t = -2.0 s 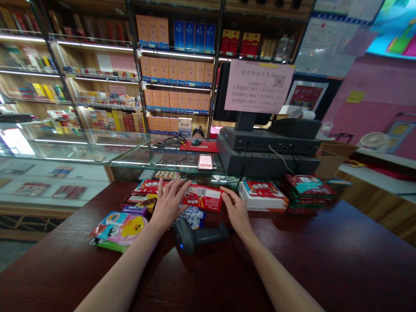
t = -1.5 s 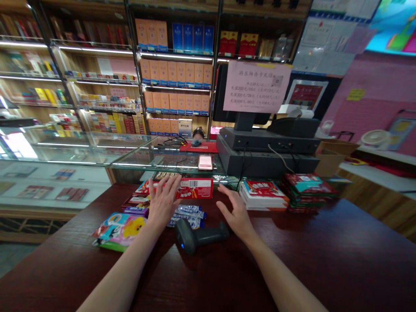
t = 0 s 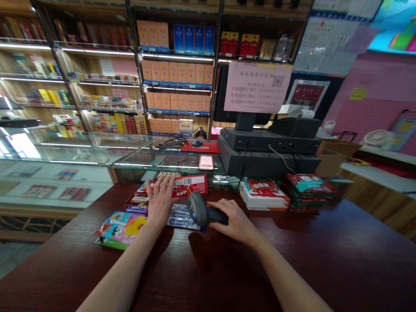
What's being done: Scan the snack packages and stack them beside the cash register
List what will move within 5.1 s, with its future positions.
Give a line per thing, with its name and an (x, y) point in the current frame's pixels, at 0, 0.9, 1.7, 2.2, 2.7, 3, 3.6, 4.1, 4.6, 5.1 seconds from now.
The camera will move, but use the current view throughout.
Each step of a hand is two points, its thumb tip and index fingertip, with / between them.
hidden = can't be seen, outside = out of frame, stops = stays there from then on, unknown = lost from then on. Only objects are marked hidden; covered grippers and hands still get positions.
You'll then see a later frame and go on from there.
red snack package: (187, 185) (188, 185) (190, 186) (199, 192) (198, 193) (198, 192) (199, 188) (203, 187) (212, 184) (239, 185)
black handheld barcode scanner: (205, 213) (197, 229) (200, 235) stops
left hand: (174, 195)/(176, 175) (173, 194)/(175, 175) (175, 195)/(177, 175) (182, 198)/(186, 179) (181, 199)/(185, 178) (180, 198)/(184, 176) (185, 195)/(183, 183) (186, 192)/(185, 191) (193, 193)/(194, 189) (219, 192)/(222, 188)
right hand: (211, 224)/(206, 205) (204, 243)/(198, 221) (210, 217)/(205, 204) (217, 203)/(218, 186) (215, 204)/(216, 188) (214, 205)/(216, 187) (217, 200)/(217, 190) (222, 197)/(222, 196) (233, 192)/(230, 188) (263, 195)/(259, 190)

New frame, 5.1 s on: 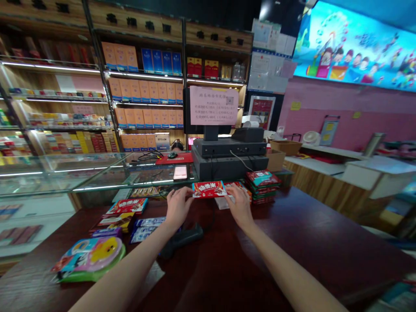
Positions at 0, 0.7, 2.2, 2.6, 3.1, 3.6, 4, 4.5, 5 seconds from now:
red snack package: (209, 189) (227, 188) (230, 187) (230, 187) (228, 187) (232, 188) stops
left hand: (191, 198)/(193, 194) (212, 196)/(214, 193) (216, 197)/(220, 189) (216, 197)/(220, 189) (208, 196)/(212, 187) (183, 194)/(188, 185) (161, 197)/(165, 189) (134, 200)/(135, 195) (116, 206)/(115, 204)
right hand: (227, 194)/(225, 190) (243, 196)/(239, 192) (246, 196)/(242, 187) (246, 196)/(242, 187) (239, 197)/(234, 187) (216, 197)/(210, 187) (196, 199)/(192, 191) (171, 203)/(172, 195) (152, 206)/(153, 198)

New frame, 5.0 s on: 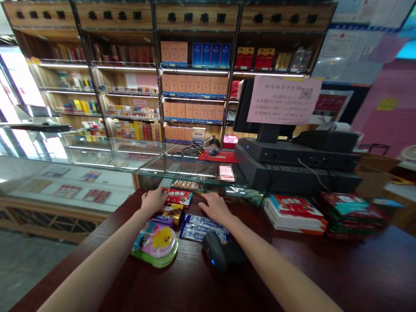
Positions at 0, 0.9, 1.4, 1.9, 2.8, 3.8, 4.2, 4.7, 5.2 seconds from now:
red snack package: (177, 197) (177, 196) (178, 195) (194, 192) (229, 197) (231, 203) (231, 205) stops
left hand: (168, 194)/(166, 191) (164, 192)/(163, 198) (162, 190)/(163, 194) (177, 188)/(178, 187) (210, 204)/(211, 195) (211, 215)/(211, 196) (209, 208)/(213, 201) (210, 205)/(209, 196) (216, 217)/(217, 192)
right hand: (200, 203)/(200, 195) (185, 205)/(185, 202) (186, 204)/(186, 200) (206, 202)/(203, 196) (245, 213)/(243, 197) (251, 216)/(247, 202) (253, 214)/(247, 205) (252, 211)/(247, 207) (253, 208)/(249, 204)

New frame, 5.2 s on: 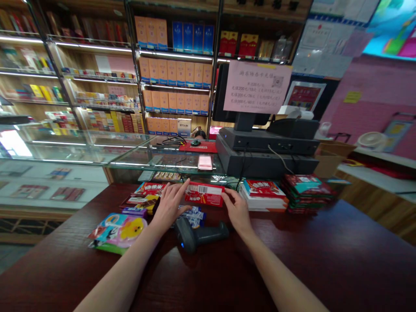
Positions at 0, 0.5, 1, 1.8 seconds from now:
red snack package: (203, 194) (201, 196) (196, 193) (182, 185)
left hand: (190, 204)/(189, 180) (186, 203)/(189, 181) (182, 199)/(187, 179) (169, 194)/(172, 174)
right hand: (224, 193)/(221, 190) (220, 194)/(218, 191) (221, 196)/(221, 184) (201, 248)/(193, 221)

